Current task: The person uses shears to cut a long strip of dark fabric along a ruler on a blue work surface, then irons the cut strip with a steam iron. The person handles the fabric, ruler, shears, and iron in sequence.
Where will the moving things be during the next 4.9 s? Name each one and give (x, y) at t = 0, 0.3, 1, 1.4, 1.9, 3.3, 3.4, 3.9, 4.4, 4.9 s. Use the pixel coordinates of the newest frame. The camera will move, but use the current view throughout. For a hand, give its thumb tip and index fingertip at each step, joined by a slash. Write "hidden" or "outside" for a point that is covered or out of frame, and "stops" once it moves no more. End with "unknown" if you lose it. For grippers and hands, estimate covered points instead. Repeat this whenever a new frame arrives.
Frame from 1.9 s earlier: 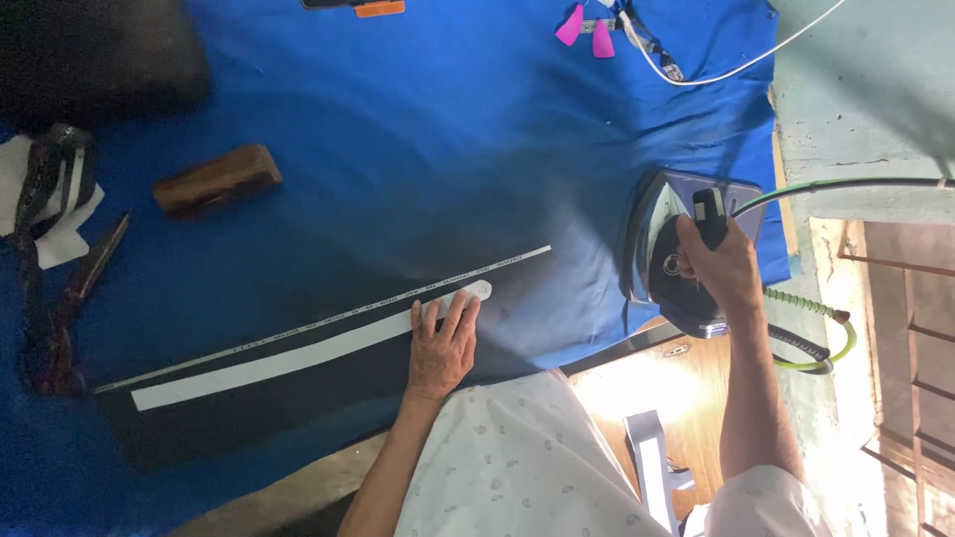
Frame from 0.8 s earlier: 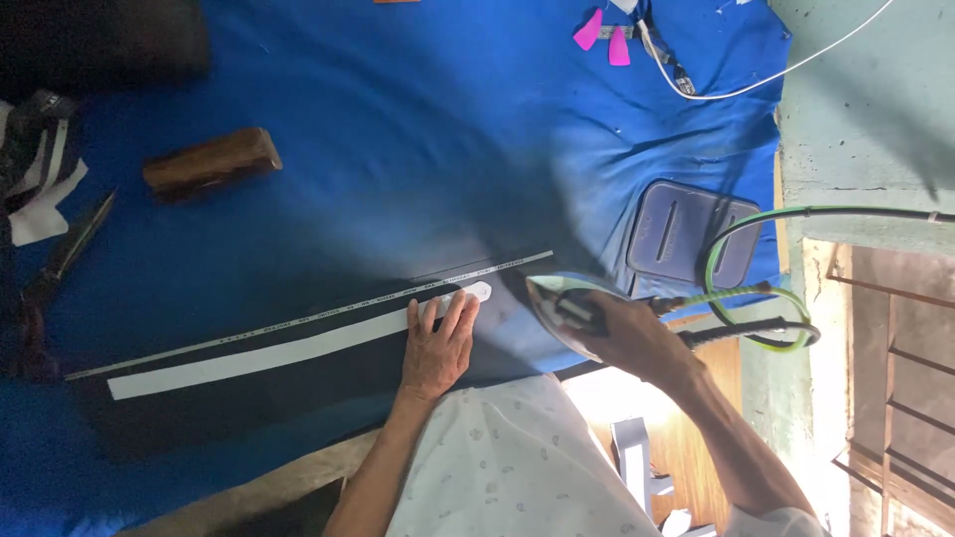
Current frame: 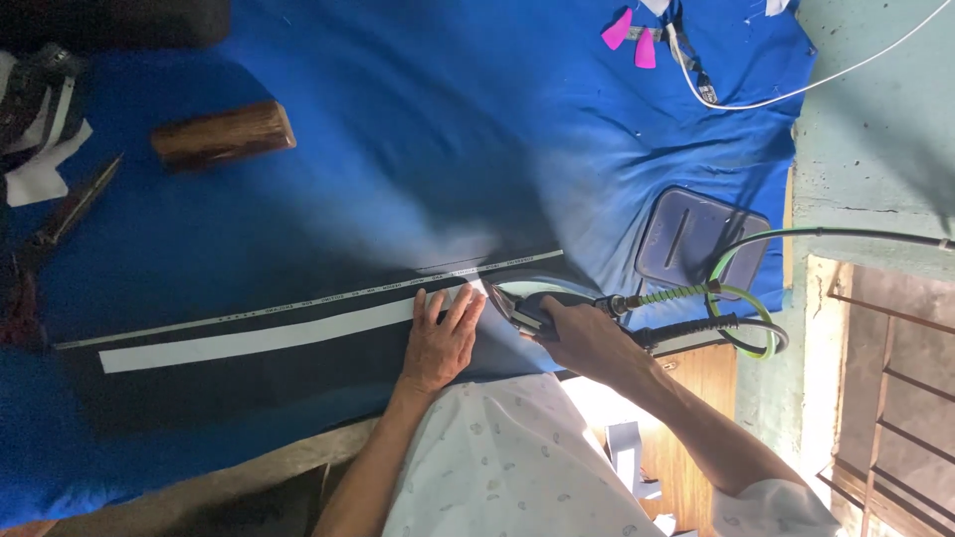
steam iron: (555, 312) (556, 311) (556, 308) (555, 306) (556, 303) (502, 262) (492, 263) (466, 297) stops
brown wooden block: (222, 136) (222, 136) (222, 136) (222, 136) (222, 136) (222, 136) (222, 136) (222, 136) (226, 134) (261, 168)
left hand: (471, 322)/(485, 297) (436, 313)/(449, 290) (440, 320)/(456, 302) (438, 320)/(454, 302) (430, 302)/(451, 296) (434, 306)/(451, 298) (433, 310)/(454, 299) (317, 316)/(325, 298) (268, 182)/(242, 112) (297, 182)/(263, 124)
right hand: (537, 337)/(544, 325) (541, 329)/(546, 323) (545, 325)/(552, 325) (543, 327)/(553, 327) (540, 325)/(552, 326) (477, 279)/(491, 256) (463, 286)/(476, 265) (450, 337)/(457, 326) (459, 334)/(462, 320) (456, 343)/(460, 328)

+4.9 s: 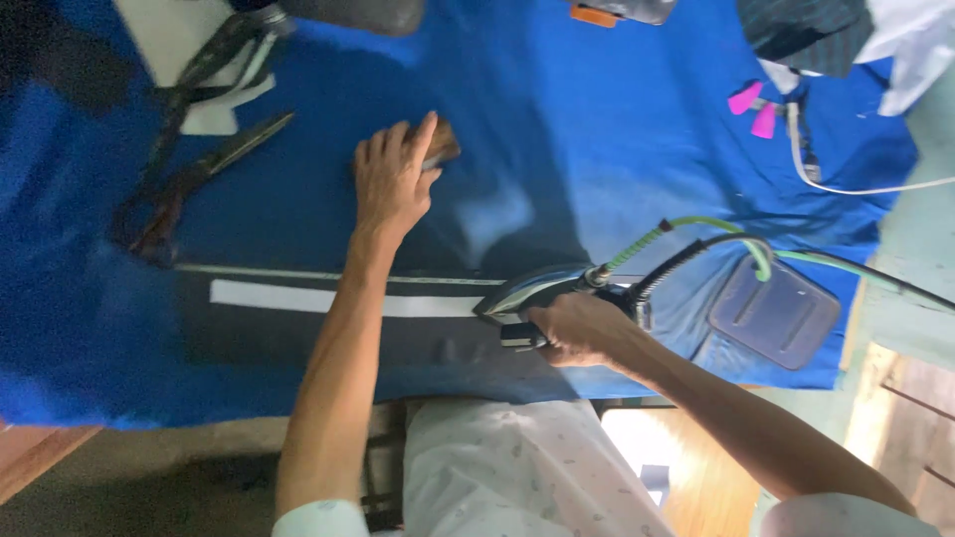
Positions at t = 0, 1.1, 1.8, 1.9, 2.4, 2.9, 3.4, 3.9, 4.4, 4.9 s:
steam iron: (561, 304) (561, 308) (565, 316) (566, 316) (565, 314) (570, 317) (570, 314) (572, 310) (579, 313) (765, 346)
brown wooden block: (409, 152) (446, 251) (442, 254) (443, 253) (445, 256) (447, 255) (447, 253) (452, 251) (451, 250) (566, 302)
left hand: (436, 171)/(432, 115) (482, 262)/(477, 223) (476, 267)/(476, 224) (477, 267)/(476, 226) (477, 268)/(479, 224) (479, 266)/(479, 226) (480, 266)/(481, 224) (481, 263)/(481, 225) (478, 264)/(479, 225) (589, 324)/(600, 288)
right hand: (545, 348)/(551, 336) (543, 348)/(551, 337) (540, 359)/(549, 344) (544, 359)/(554, 345) (543, 353)/(545, 339) (557, 353)/(558, 347) (558, 351)/(560, 346) (555, 352)/(560, 348) (560, 344)/(562, 340) (743, 325)/(752, 348)

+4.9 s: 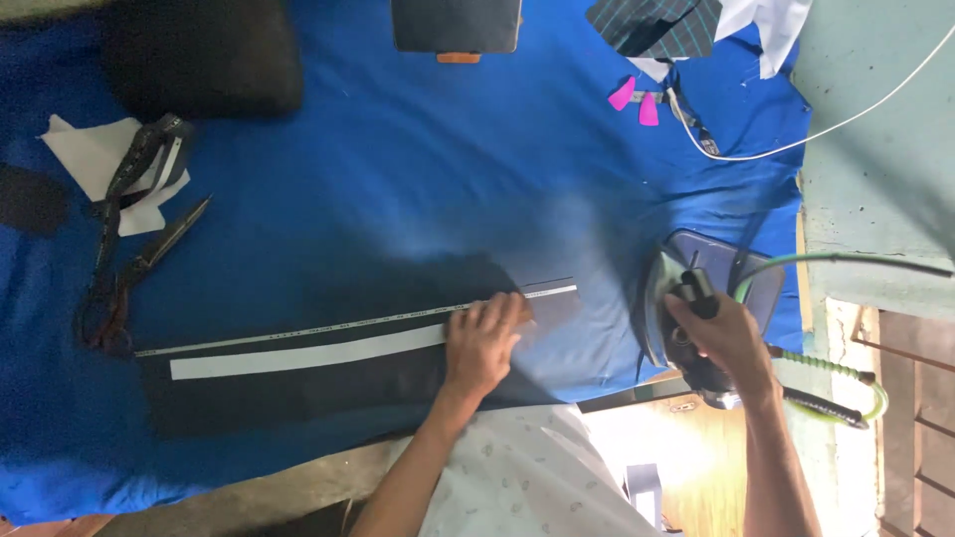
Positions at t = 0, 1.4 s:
brown wooden block: (492, 316) (183, 27)
left hand: (519, 333)/(519, 296) (195, 77)/(177, 1)
right hand: (665, 304)/(685, 325) (354, 445)/(352, 430)

